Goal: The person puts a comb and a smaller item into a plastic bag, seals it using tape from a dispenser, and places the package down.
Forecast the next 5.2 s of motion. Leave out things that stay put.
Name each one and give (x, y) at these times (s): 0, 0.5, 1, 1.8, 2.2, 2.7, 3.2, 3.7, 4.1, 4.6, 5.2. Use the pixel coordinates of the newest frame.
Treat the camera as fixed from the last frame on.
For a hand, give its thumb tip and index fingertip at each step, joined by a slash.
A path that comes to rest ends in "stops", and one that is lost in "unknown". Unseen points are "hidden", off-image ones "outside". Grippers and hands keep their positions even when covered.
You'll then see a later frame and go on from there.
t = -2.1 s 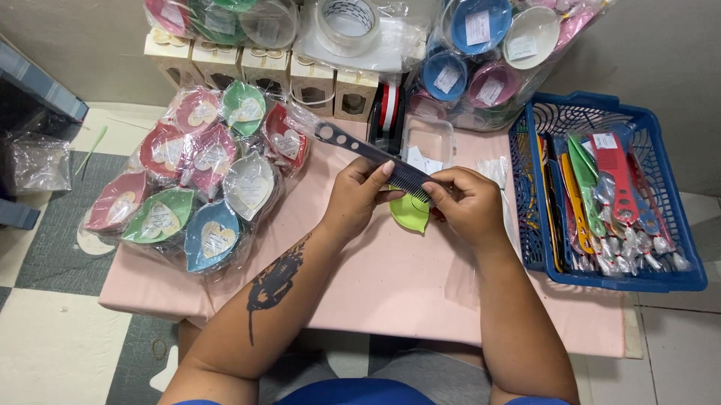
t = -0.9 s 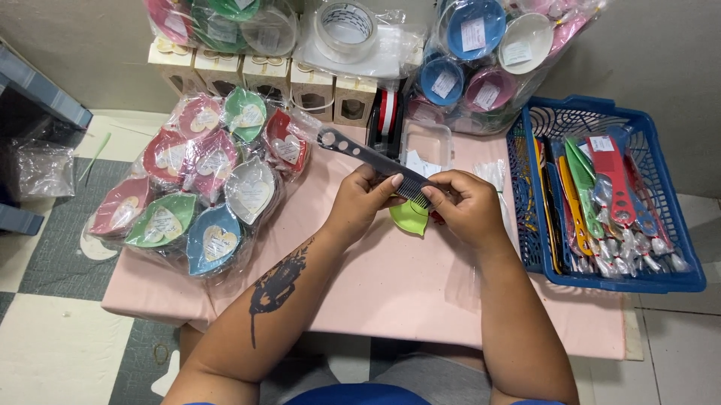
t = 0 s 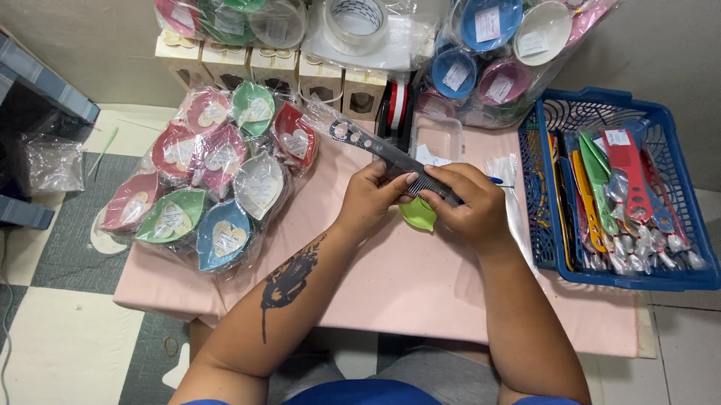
black comb in clear plastic sleeve: (393, 158) (391, 157) (386, 159) (380, 155) (380, 154) (380, 157) (385, 160) (383, 157) (342, 136) (334, 133) (320, 133)
small white paper label: hidden hidden hidden hidden hidden hidden hidden hidden hidden (420, 157) (386, 150)
left hand: (412, 175)/(408, 175) (413, 177)/(409, 177) (406, 167)/(407, 170) (384, 155)/(399, 158) (374, 154)/(400, 155) (401, 163)/(405, 156) (417, 177)/(412, 171) (410, 173)/(404, 168) (371, 141)/(366, 141) (365, 141)/(360, 143) (352, 130)/(345, 130)
right hand: (420, 190)/(424, 167) (428, 181)/(427, 166) (426, 185)/(413, 175) (409, 197)/(407, 168) (412, 197)/(407, 167) (431, 183)/(433, 160) (432, 181)/(433, 171) (431, 183)/(434, 173) (461, 179)/(457, 172) (433, 162)/(428, 153) (394, 149)/(393, 149)

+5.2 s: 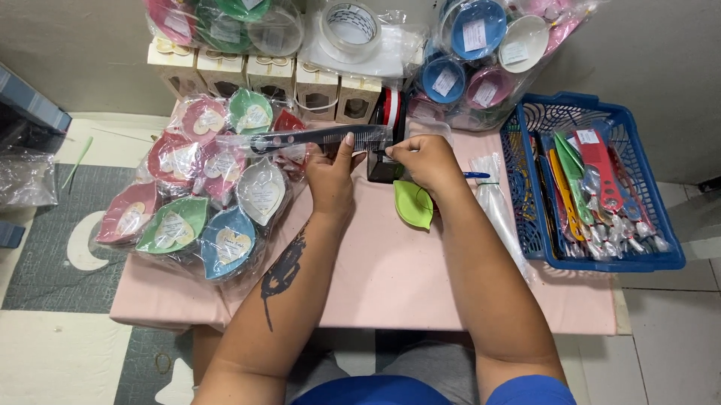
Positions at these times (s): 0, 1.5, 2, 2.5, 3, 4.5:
black comb in clear plastic sleeve: (321, 138) (326, 138) (330, 138) (340, 144) stops
left hand: (352, 135)/(345, 134) (361, 139)/(354, 140) (367, 145)/(361, 145) (374, 148)/(366, 154) (382, 148)/(372, 165) (380, 146)/(371, 157)
right hand: (391, 152)/(389, 152) (392, 172)/(393, 176) (394, 172)/(396, 173) (386, 164)/(385, 155) (392, 163)/(397, 162) (389, 167)/(384, 150)

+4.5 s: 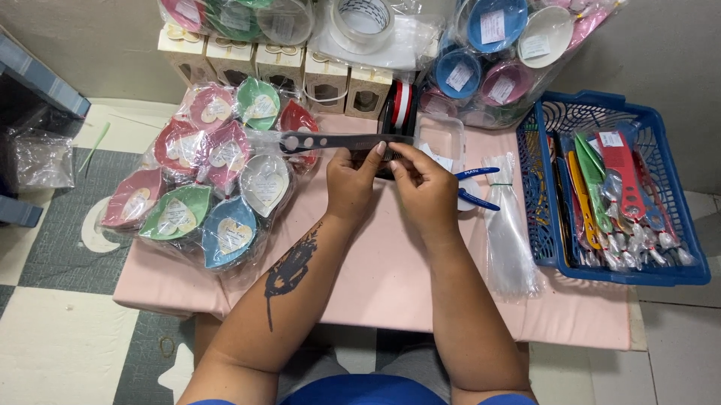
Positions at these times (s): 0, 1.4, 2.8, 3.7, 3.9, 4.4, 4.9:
black comb in clear plastic sleeve: (345, 142) (392, 198) (362, 121) (360, 136) (360, 136) (358, 137) (356, 141)
small white paper label: hidden (406, 155) (338, 106) (326, 125) (326, 125) (325, 130) (321, 135)
left hand: (387, 141)/(377, 152) (398, 163)/(412, 160) (388, 151)/(381, 152) (408, 163)/(401, 157) (402, 167)/(395, 161) (409, 166)/(404, 163) (408, 167)/(404, 165)
right hand: (395, 163)/(390, 145) (436, 148)/(417, 149) (407, 153)/(407, 146) (421, 169)/(422, 150) (418, 177)/(419, 153) (423, 166)/(426, 152) (426, 162)/(426, 154)

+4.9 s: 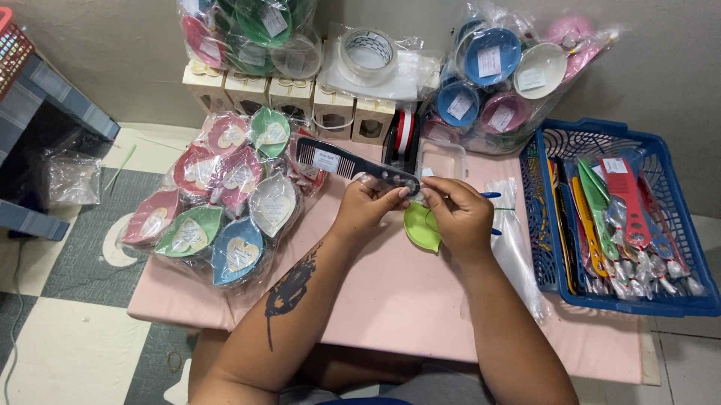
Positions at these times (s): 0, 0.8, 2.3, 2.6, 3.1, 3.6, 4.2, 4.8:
black comb in clear plastic sleeve: (358, 166) (353, 167) (382, 179) (391, 187) (370, 177) (378, 157) (373, 157) (367, 157)
small white paper label: (326, 161) (323, 161) (364, 161) (377, 166) (349, 156) (359, 140) (351, 137) (337, 145)
left hand: (408, 191)/(405, 189) (400, 180)/(402, 181) (378, 164)/(379, 167) (392, 173)/(392, 176) (364, 159)/(363, 165) (401, 185)/(395, 198) (411, 194)/(407, 194) (417, 200)/(407, 196)
right hand: (425, 187)/(424, 180) (426, 193)/(424, 186) (400, 225)/(391, 222) (400, 225)/(389, 216) (397, 237)/(391, 232) (403, 227)/(397, 220) (412, 218)/(406, 204) (415, 209)/(421, 189)

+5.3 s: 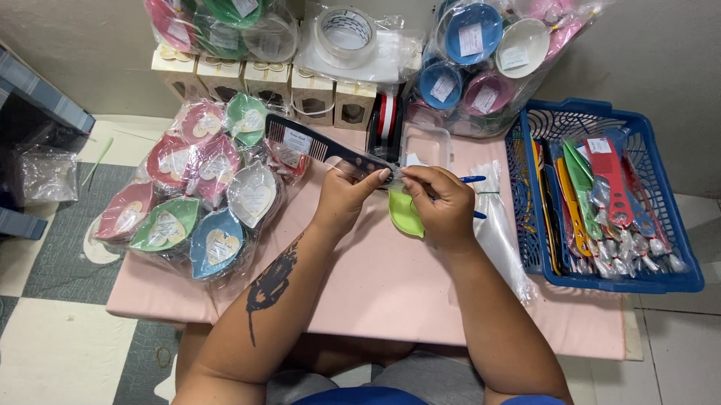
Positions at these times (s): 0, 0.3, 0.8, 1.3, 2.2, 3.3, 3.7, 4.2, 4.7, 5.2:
small white paper label: (296, 141) (291, 143) (293, 143) (293, 140) (297, 144) (298, 140) (304, 145) (309, 148) (298, 149) (297, 151)
left hand: (389, 171)/(382, 167) (383, 169)/(377, 166) (385, 169)/(379, 166) (386, 171)/(377, 168) (392, 176)/(383, 171) (389, 179)/(382, 179) (388, 179)/(382, 178) (397, 180)/(393, 179) (394, 179)/(392, 173) (393, 179)/(391, 172)
right hand: (406, 177)/(403, 171) (402, 179)/(395, 169) (402, 178)/(396, 167) (400, 180)/(400, 168) (404, 178)/(404, 177) (396, 189)/(396, 175) (399, 186)/(397, 180) (399, 188)/(401, 188) (399, 193)/(400, 180) (399, 187)/(399, 177)

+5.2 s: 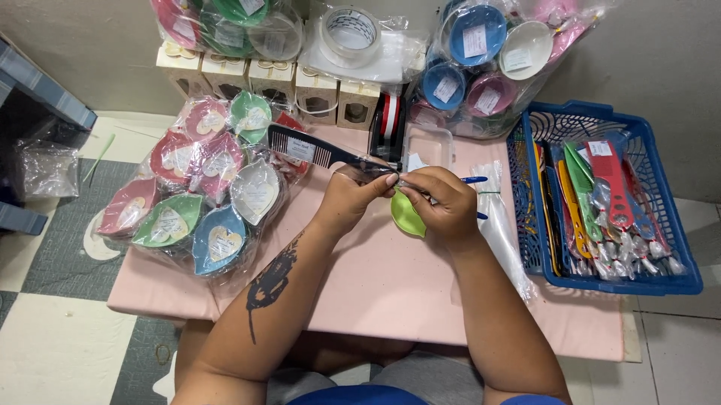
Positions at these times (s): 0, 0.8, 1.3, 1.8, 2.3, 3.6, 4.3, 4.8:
black comb in clear plastic sleeve: (333, 154) (336, 155) (334, 153) (333, 153) (332, 156) (339, 147) (331, 161) (331, 170)

